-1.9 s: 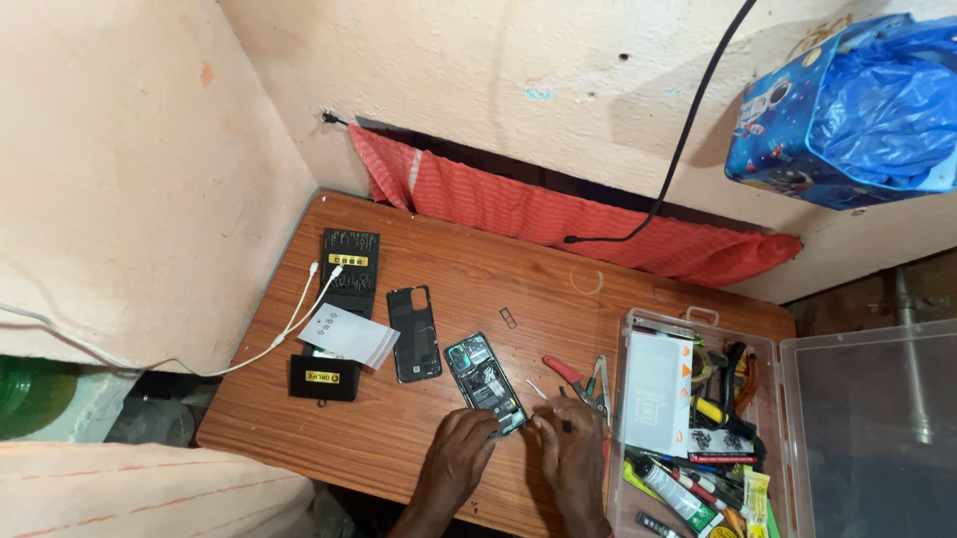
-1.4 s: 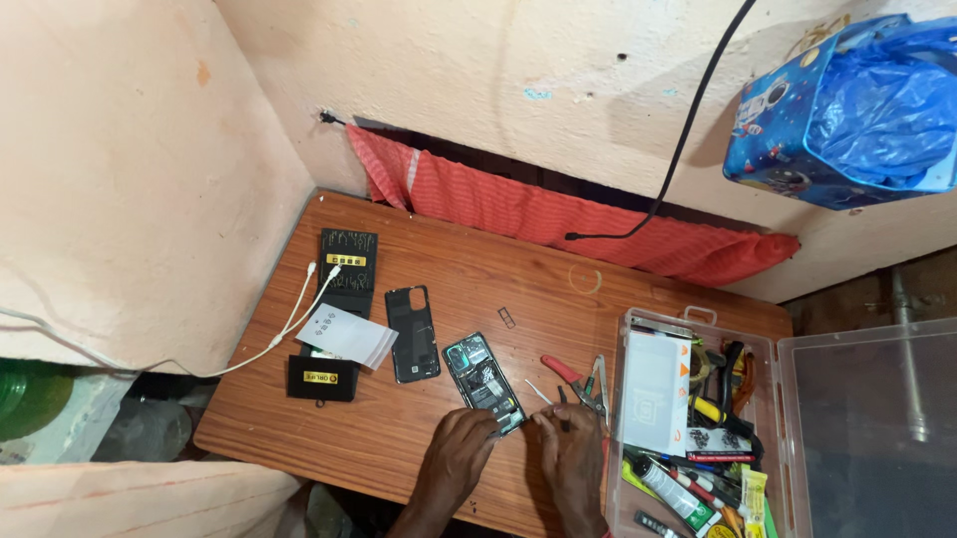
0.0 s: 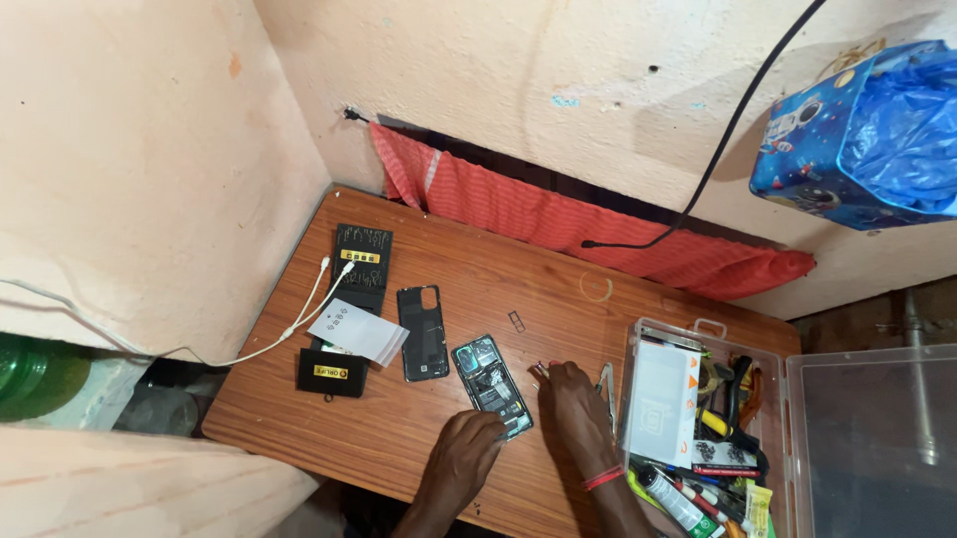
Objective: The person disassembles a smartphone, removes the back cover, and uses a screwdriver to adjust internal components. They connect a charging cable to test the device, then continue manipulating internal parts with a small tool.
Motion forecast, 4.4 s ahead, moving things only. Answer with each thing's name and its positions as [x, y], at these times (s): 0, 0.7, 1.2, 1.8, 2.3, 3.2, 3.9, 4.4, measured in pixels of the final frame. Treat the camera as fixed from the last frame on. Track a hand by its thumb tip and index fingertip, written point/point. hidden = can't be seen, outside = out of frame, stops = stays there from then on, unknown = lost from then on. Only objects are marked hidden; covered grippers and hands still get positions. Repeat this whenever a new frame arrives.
precision screwdriver: [543, 369] [539, 440] [533, 444] [568, 438] [562, 458] [558, 430] stops
right hand: [545, 381]/[549, 379] [525, 439]/[528, 442] [523, 444]/[527, 435] [563, 442]/[551, 437] [572, 446]/[580, 423] [548, 432]/[576, 419] stops

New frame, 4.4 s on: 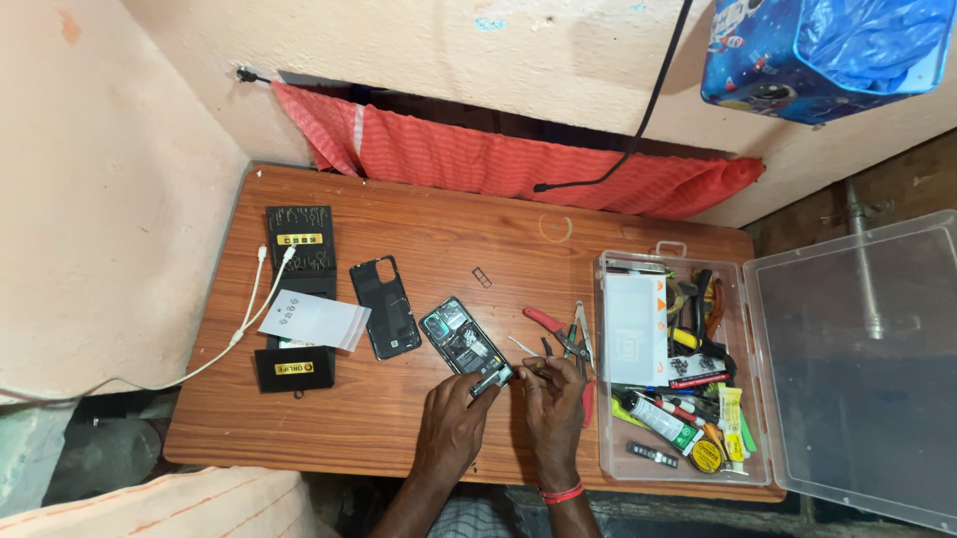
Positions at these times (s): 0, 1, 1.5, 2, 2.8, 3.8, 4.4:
precision screwdriver: [532, 374] [520, 378] [521, 377] [519, 379] [517, 373] [515, 318] [520, 309]
right hand: [525, 375]/[549, 358] [519, 387]/[535, 372] [518, 386]/[535, 372] [519, 390]/[529, 373] [517, 383]/[526, 371] [512, 321]/[514, 317] [519, 314]/[514, 310]

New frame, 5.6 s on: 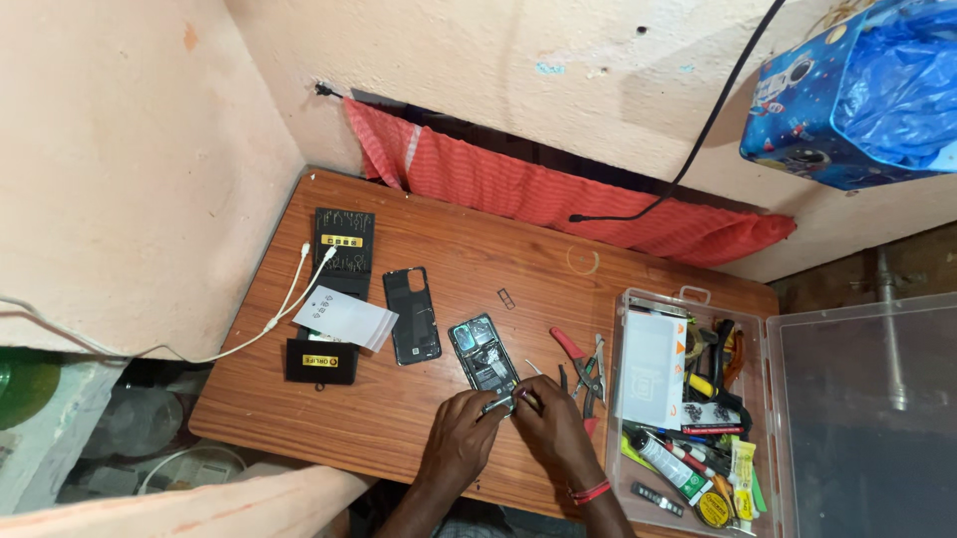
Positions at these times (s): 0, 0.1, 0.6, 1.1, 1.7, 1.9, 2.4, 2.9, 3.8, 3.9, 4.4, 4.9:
precision screwdriver: [529, 400] [529, 401] [531, 398] [560, 388] [555, 392] stops
right hand: [517, 405]/[519, 403] [517, 405]/[519, 402] [518, 401]/[517, 399] [567, 384]/[580, 358] [555, 394]/[582, 386] [552, 395]/[581, 388] [551, 394]/[578, 387] [551, 392]/[578, 384] [536, 392]/[560, 381] [537, 393]/[561, 382] [547, 390]/[574, 381] [546, 391]/[571, 383]

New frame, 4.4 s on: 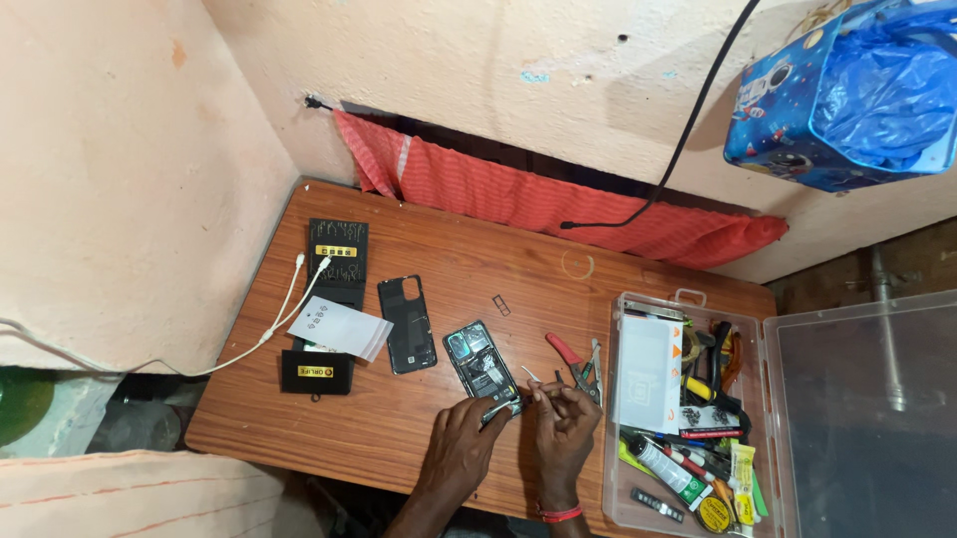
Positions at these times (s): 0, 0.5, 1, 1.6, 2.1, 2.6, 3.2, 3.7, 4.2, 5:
precision screwdriver: [544, 395] [544, 394] [545, 393] [544, 394] [538, 397] [538, 400] [554, 406] [559, 410] [557, 409] [549, 412]
left hand: [490, 433]/[505, 410] [491, 431]/[506, 409] [492, 430]/[503, 410] [494, 429]/[499, 409] [495, 427]/[498, 409] [494, 427]/[497, 409] [505, 434]/[501, 402] [515, 426]/[510, 418] stops
right hand: [541, 397]/[567, 388] [539, 399]/[564, 390] [540, 399]/[565, 389] [540, 399]/[566, 388] [530, 402]/[552, 390] [530, 405]/[547, 395] [561, 403]/[589, 397] [562, 407]/[594, 400] [563, 408]/[593, 400] [545, 415]/[574, 408]

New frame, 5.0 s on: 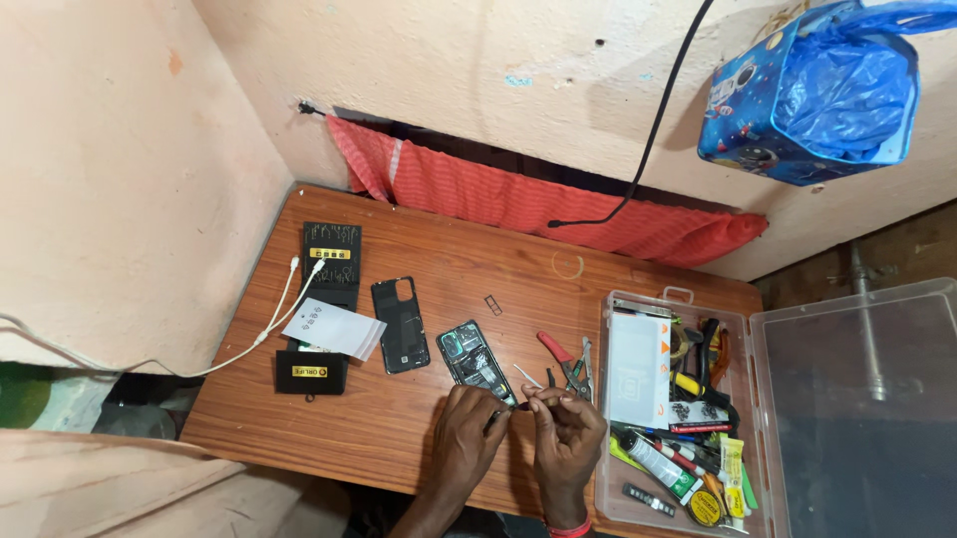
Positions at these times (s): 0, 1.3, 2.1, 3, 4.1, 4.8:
precision screwdriver: [540, 403] [535, 389] [516, 393] [522, 393] [516, 389] [469, 352]
left hand: [507, 416]/[501, 411] [488, 426]/[477, 397] stops
right hand: [536, 407]/[563, 398] [531, 393]/[553, 382] [519, 398]/[518, 382] [516, 399]/[534, 387] [515, 398]/[525, 386] [477, 371]/[487, 358]

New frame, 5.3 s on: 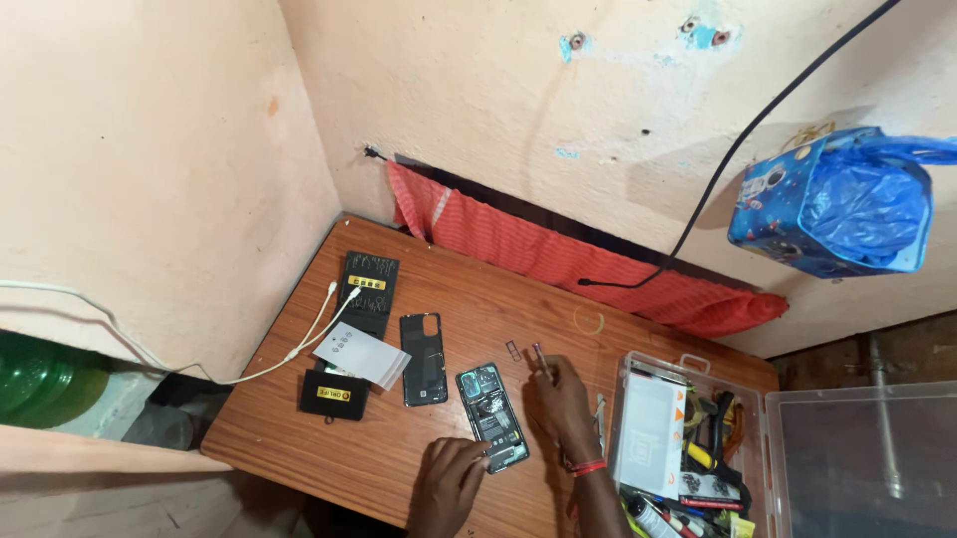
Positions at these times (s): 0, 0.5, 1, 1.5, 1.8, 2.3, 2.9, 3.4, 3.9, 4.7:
precision screwdriver: [543, 362] [512, 355] [505, 433] [529, 454] [523, 458] [524, 462] [493, 467] [489, 466] [488, 466] [527, 456]
left hand: [485, 462]/[485, 443] [446, 443]/[450, 425] [477, 450]/[472, 425] [480, 447]/[473, 426] [479, 448]/[472, 428] [479, 447]/[473, 427] [480, 448]/[474, 427] [478, 444]/[475, 427] [478, 446]/[473, 430] [478, 471]/[482, 456]
right hand: [534, 371]/[535, 369] [515, 378]/[522, 380] [508, 442]/[508, 454] [514, 456]/[512, 464] [510, 460]/[516, 459] [512, 469]/[511, 473] [493, 476]/[497, 459] [490, 477]/[495, 460] [488, 474]/[496, 466] [522, 466]/[515, 467]

